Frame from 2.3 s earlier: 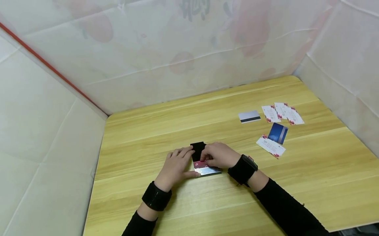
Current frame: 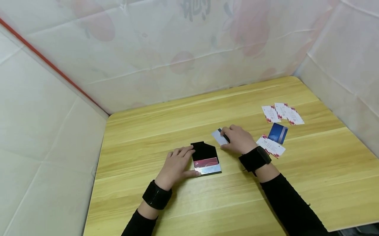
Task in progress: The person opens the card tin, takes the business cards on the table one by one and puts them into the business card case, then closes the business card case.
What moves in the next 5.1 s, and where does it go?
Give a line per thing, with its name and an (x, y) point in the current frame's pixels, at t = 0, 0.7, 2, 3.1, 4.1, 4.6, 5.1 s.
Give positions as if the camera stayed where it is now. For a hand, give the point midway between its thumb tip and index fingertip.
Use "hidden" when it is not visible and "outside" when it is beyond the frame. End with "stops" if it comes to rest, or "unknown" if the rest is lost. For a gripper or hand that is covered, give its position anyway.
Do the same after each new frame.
silver card with magnetic stripe: (221, 136) (219, 140) (218, 139) (212, 144) (204, 156) (205, 160) (204, 161)
right hand: (224, 142) (226, 142) (223, 133) (217, 140) (210, 149) (209, 154) (208, 156)

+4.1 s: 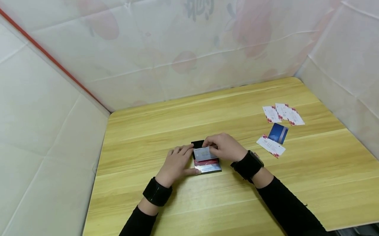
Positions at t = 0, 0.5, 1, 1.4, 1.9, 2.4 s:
silver card with magnetic stripe: (205, 154) (205, 158) (205, 159) (205, 160) stops
right hand: (210, 148) (209, 153) (208, 154) (208, 157) (208, 159) (207, 161)

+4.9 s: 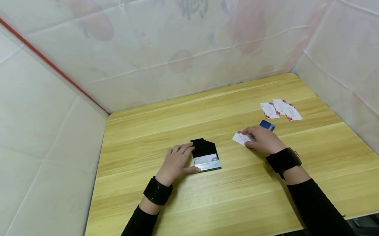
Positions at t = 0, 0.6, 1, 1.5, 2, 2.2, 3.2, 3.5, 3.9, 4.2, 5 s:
white floral business card: (244, 138) (225, 140) (225, 140) (225, 135) (217, 132) (216, 130) (205, 149) (204, 152) (205, 155) (205, 156) (204, 159)
right hand: (247, 139) (225, 138) (226, 139) (226, 135) (225, 131) (224, 131) (212, 144) (211, 146) (211, 150) (210, 152) (210, 156)

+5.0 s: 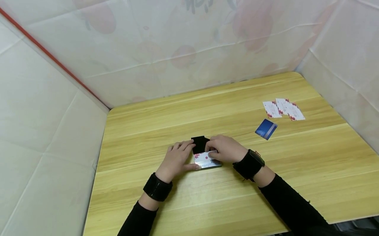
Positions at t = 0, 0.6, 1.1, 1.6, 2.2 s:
right hand: (211, 155) (210, 157) (211, 157) (216, 143) (233, 130)

